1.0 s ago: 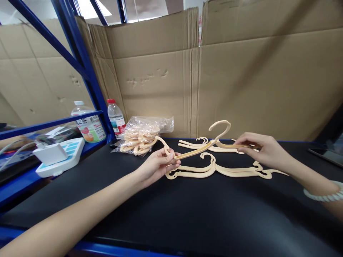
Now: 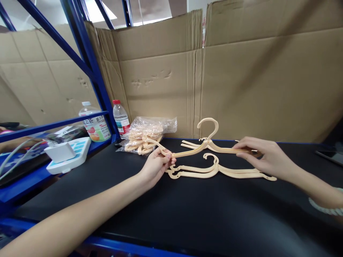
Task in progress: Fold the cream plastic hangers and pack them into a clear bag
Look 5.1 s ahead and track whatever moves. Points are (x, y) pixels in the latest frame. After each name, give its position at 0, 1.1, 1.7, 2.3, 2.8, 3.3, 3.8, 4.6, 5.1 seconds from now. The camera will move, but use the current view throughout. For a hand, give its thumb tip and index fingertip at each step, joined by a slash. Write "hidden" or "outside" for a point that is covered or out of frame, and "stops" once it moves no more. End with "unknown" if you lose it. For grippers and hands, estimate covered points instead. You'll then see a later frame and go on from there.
cream folding hanger: (207, 143) (217, 170) (221, 169) stops
cream hanger end piece: (161, 148) (164, 176) (164, 169) (168, 166) stops
cream hanger end piece: hidden (264, 144) (264, 144) (264, 144) (264, 144) (264, 144) (261, 144) (243, 136) (194, 168)
left hand: (174, 157)/(168, 154) (198, 204)/(206, 211) (197, 197)/(204, 198) (197, 195)/(204, 194) (197, 197)/(204, 197) (196, 195)/(207, 197) (198, 197)/(208, 198) (205, 192)/(210, 188) (202, 170)/(200, 179)
right hand: (238, 153)/(234, 153) (262, 181)/(260, 182) (260, 178)/(259, 179) (257, 173)/(255, 173) (256, 168)/(255, 169) (271, 141)/(268, 142) (265, 147)/(262, 148) (249, 137)/(246, 138) (213, 167)/(212, 169)

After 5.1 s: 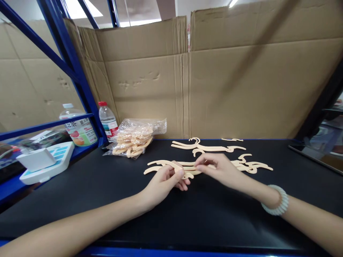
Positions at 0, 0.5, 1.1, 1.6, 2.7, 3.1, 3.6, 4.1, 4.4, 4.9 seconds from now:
cream folding hanger: (197, 146) (197, 146) (199, 143) (209, 140) (207, 150) (202, 148) (198, 137) (206, 131) (204, 157) (210, 173)
cream hanger end piece: (177, 167) (165, 155) (154, 146) (157, 147) (160, 149) (156, 149) (152, 147) (156, 147) (152, 175) (154, 175)
left hand: (187, 169)/(186, 177) (179, 163)/(174, 166) (168, 152)/(164, 153) (168, 153)/(165, 153) (170, 159)/(164, 161) (169, 158)/(162, 160) (163, 154)/(164, 152) (186, 198)/(199, 200) (185, 200)/(197, 203) (186, 196)/(198, 198)
right hand: (198, 165)/(198, 167) (220, 150)/(218, 151) (221, 147)/(220, 145) (227, 149)/(225, 150) (226, 152)/(224, 153) (224, 153)/(222, 154) (221, 151)/(220, 152) (228, 149)/(226, 149) (235, 168)/(233, 169) (245, 175)/(245, 176)

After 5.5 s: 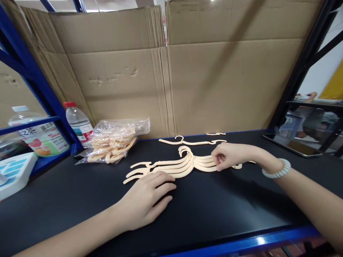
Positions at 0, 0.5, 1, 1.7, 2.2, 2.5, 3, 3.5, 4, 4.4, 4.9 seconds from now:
cream folding hanger: (182, 142) (182, 142) (182, 142) (182, 142) (182, 142) (182, 142) (182, 142) (182, 142) (183, 138) (189, 132) (189, 142)
cream hanger end piece: (216, 133) (216, 133) (216, 133) (216, 133) (223, 135) (219, 131) (161, 175) (149, 166) (128, 154) (124, 152) (133, 155)
left hand: (169, 196)/(178, 191) (169, 196)/(179, 186) (170, 198)/(181, 193) (170, 198)/(184, 198) (169, 199)/(184, 199) (170, 195)/(183, 192) (170, 174)/(173, 183) (163, 166)/(159, 176) (147, 155)/(142, 159) (144, 154)/(142, 154) (148, 159)/(146, 162)
right hand: (220, 169)/(221, 168) (218, 166)/(218, 163) (229, 136)/(223, 135) (226, 135)/(222, 133) (230, 136)/(227, 138) (225, 130)/(223, 131) (171, 175)/(174, 176) (208, 143)/(204, 140) (208, 142)/(209, 143) (209, 141)/(210, 141) (209, 144)/(211, 144)

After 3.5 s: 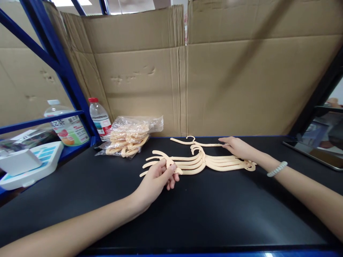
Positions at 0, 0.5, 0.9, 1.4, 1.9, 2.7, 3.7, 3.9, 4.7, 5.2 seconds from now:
cream folding hanger: (193, 143) (196, 137) (203, 132) (205, 141) (202, 145) (197, 142) (206, 149) (204, 158) (207, 168) (207, 169)
cream hanger end piece: (145, 173) (145, 173) (145, 173) (145, 173) (145, 173) (145, 173) (145, 173) (145, 173) (145, 173) (154, 171)
cream hanger end piece: (168, 161) (148, 149) (144, 146) (154, 149) (153, 151) (145, 151) (151, 171) (153, 175) (151, 181) (151, 173)
left hand: (180, 164)/(175, 172) (165, 151)/(159, 155) (161, 149)/(159, 150) (166, 155)/(164, 158) (167, 158)/(160, 160) (163, 156)/(155, 157) (184, 216)/(198, 222) (184, 211)/(198, 217) (195, 220)/(198, 187) (192, 210)/(192, 176)
right hand: (222, 144)/(217, 141) (223, 144)/(223, 145) (226, 142)/(226, 142) (226, 145)/(227, 146) (226, 143)/(226, 144) (225, 151)/(226, 151) (246, 169)/(246, 170) (248, 176)/(247, 178) (253, 173)/(246, 173) (216, 180)/(212, 159)

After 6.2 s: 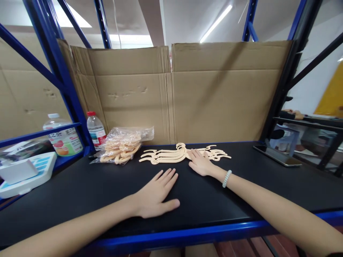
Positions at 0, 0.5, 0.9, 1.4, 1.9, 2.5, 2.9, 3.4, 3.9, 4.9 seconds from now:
cream folding hanger: (186, 157) (186, 157) (186, 157) (186, 157) (186, 157) (185, 157) (185, 155) (186, 146) (182, 148) (181, 147)
cream hanger end piece: (150, 160) (150, 160) (150, 160) (150, 160) (150, 160) (149, 160) (149, 159) (149, 159) (160, 165) (160, 165)
left hand: (179, 200)/(179, 174) outside unknown
right hand: (190, 162)/(189, 152) (192, 158)/(189, 151) (201, 152)/(194, 149) (207, 152)/(201, 152) (206, 158)/(205, 158) (205, 158)/(205, 160) (205, 157)/(207, 160) (206, 153)/(207, 154) (206, 152)/(204, 153) (205, 152)/(200, 147)

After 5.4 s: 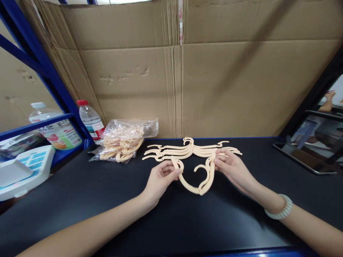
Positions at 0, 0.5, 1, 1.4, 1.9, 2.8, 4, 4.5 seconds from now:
cream folding hanger: (192, 152) (192, 152) (192, 152) (192, 152) (192, 152) (192, 152) (194, 154) (201, 141)
cream folding hanger: (198, 182) (194, 183) (195, 184) (192, 187) (191, 182) (190, 178) stops
cream hanger end piece: (153, 156) (153, 156) (153, 156) (153, 156) (153, 156) (153, 156) (154, 157) (161, 157)
cream hanger end piece: (176, 164) (183, 166) stops
left hand: (183, 170)/(180, 166) (186, 173)/(186, 170) (188, 175)/(189, 170) (187, 175)/(185, 172) (182, 184)/(186, 171) (180, 185)/(183, 186) (175, 176)/(180, 179) (174, 169)/(174, 164)
right hand: (214, 160)/(214, 156) (203, 182)/(192, 176) (205, 189)/(191, 177) (204, 191)/(197, 186) (203, 191)/(192, 171) (206, 187)/(193, 179) (218, 158)/(217, 158) (224, 151)/(223, 151)

